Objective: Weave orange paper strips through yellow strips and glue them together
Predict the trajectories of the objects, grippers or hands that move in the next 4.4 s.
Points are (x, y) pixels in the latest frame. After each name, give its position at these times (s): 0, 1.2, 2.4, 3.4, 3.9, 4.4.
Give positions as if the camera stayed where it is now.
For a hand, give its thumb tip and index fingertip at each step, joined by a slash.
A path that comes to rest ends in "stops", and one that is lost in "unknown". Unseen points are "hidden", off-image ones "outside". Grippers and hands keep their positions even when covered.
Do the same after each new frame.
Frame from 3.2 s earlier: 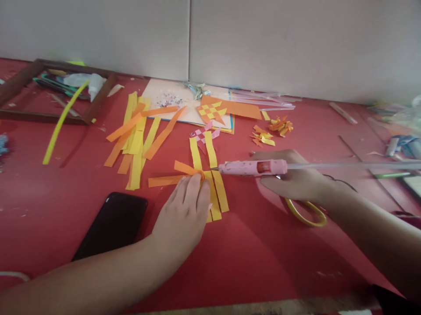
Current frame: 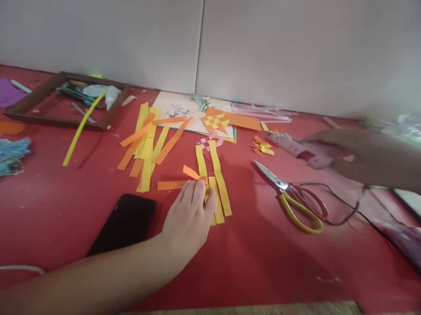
orange paper strip: (196, 180) (196, 178) (196, 182) (207, 177) (175, 156) (162, 176)
left hand: (201, 202)/(211, 189) (203, 204)/(209, 197) (207, 207)/(216, 192) (197, 178)/(200, 171) (200, 184)/(199, 179) (212, 212)/(214, 194)

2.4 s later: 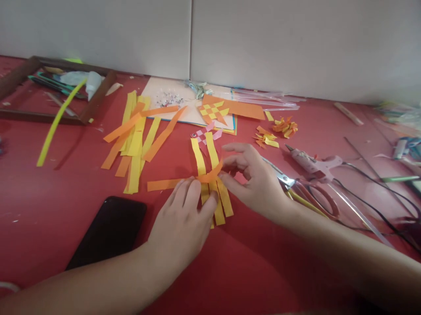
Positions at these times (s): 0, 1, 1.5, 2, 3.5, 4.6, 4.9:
orange paper strip: (189, 182) (201, 178) (164, 153) (149, 176) stops
long yellow paper strip: (220, 182) (220, 182) (219, 175) (220, 175) (223, 172) (224, 178) (222, 177)
left hand: (203, 208)/(213, 191) (188, 179)/(192, 170) (194, 185)/(194, 178) (209, 214)/(210, 194) (204, 209)/(208, 192) (213, 218)/(218, 202) (216, 221)/(219, 204)
right hand: (222, 175)/(224, 151) (223, 178)/(227, 157) (229, 195)/(221, 179) (228, 197)/(221, 184) (225, 202)/(214, 192) (239, 193)/(226, 186) (234, 195)/(224, 186)

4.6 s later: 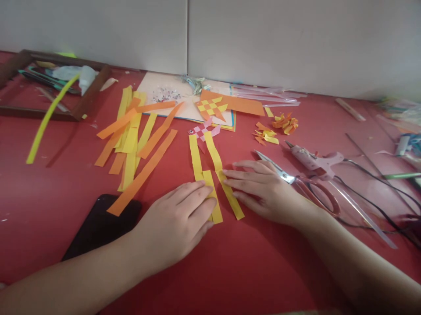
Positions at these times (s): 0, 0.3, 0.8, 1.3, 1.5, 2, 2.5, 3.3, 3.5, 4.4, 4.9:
orange paper strip: (143, 173) (143, 173) (143, 173) (153, 159) (154, 159) (189, 190) (207, 202) (192, 174) (195, 173) stops
left hand: (211, 216)/(216, 200) (214, 220)/(217, 202) (197, 195)/(194, 177) (154, 162)/(147, 160) (154, 162)/(148, 161) (193, 185)/(190, 181) (201, 208)/(208, 194) (185, 173)/(176, 184) (192, 170)/(179, 183) (186, 177)/(175, 187) (185, 176)/(172, 184)
right hand: (238, 191)/(225, 183) (232, 192)/(222, 183) (228, 194)/(218, 186) (239, 188)/(230, 181) (236, 185)/(226, 180) (195, 257)/(188, 150) (232, 199)/(236, 198) (221, 167)/(224, 167) (218, 167)/(222, 168) (220, 171)/(225, 167) (221, 171)/(227, 169)

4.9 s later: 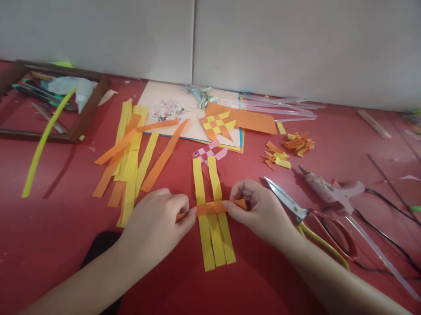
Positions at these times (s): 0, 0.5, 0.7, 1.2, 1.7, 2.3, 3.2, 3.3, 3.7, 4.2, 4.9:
orange paper strip: (200, 209) (200, 209) (202, 209) (205, 209) (205, 209) (204, 209) (203, 209) (202, 208) (207, 208) (210, 207) (195, 209)
left hand: (188, 208)/(173, 221) (189, 206)/(184, 213) (191, 207)/(193, 213) (198, 219)/(201, 218) (194, 218)/(200, 217) (189, 219)/(195, 222) (197, 217)/(208, 212) (197, 216)/(209, 211) (197, 220)/(209, 212) (198, 233)/(212, 215) (192, 236)/(204, 226)
right hand: (226, 203)/(233, 201) (226, 203)/(228, 200) (223, 206)/(225, 204) (220, 209)/(220, 208) (224, 214)/(216, 217) (224, 215)/(216, 217) (225, 204)/(225, 202) (226, 204)/(225, 202) (226, 203)/(225, 202) (228, 204)/(226, 198) (225, 215)/(216, 214)

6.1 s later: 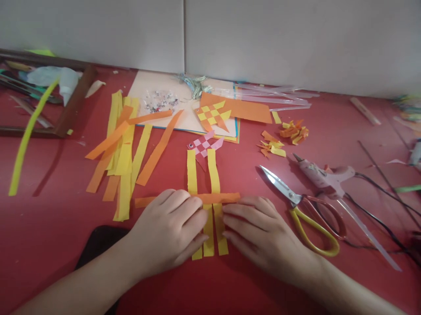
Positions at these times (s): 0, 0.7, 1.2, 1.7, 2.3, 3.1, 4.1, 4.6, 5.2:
orange paper strip: (197, 198) (198, 199) (200, 199) (202, 198) (178, 204) (183, 204) (183, 203) (188, 205) (188, 205)
long yellow paper strip: (217, 207) (217, 205) (216, 204) (216, 205) (215, 204) (226, 201) (217, 206) stops
long yellow paper strip: (193, 190) (198, 207) (198, 191) stops
left hand: (206, 231)/(204, 216) (201, 219)/(189, 213) (202, 221)/(193, 216) (197, 221)/(199, 213) (214, 251)/(221, 231) (212, 247)/(224, 232) (212, 254)/(214, 250) (210, 248)/(205, 232) (205, 239)/(207, 227)
right hand: (231, 227)/(222, 216) (225, 220)/(217, 213) (224, 220)/(217, 214) (227, 214)/(221, 208) (219, 178)/(217, 165) (226, 196)/(217, 195) (227, 203)/(216, 197) (228, 240)/(221, 229) (227, 237)/(221, 225)

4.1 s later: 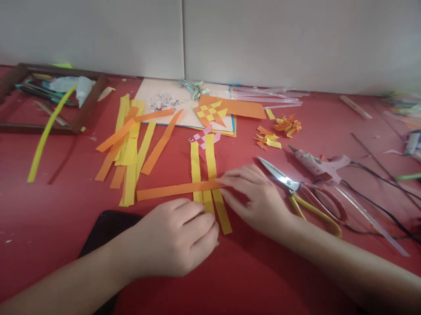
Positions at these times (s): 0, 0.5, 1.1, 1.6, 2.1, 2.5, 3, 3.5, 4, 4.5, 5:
orange paper strip: (184, 188) (188, 189) (188, 189) (201, 187) (187, 190) (186, 190) (186, 189) (187, 189) (181, 191) stops
long yellow paper strip: (216, 191) (217, 192) (216, 192) (216, 192) (214, 178) stops
left hand: (212, 233)/(214, 231) (210, 228)/(205, 216) (206, 222)/(208, 212) (200, 207)/(199, 204) (215, 228)/(217, 225) (211, 222)/(216, 217) (212, 221)/(216, 216) (211, 221)/(215, 215) stops
right hand: (225, 188)/(215, 183) (228, 223)/(220, 213) (227, 221)/(220, 210) (225, 220)/(220, 209) (229, 210)/(217, 198) (227, 211)/(216, 197) (227, 211)/(217, 198) (228, 204)/(218, 196) (215, 189)/(222, 198) (213, 189)/(223, 198) (211, 190)/(222, 198)

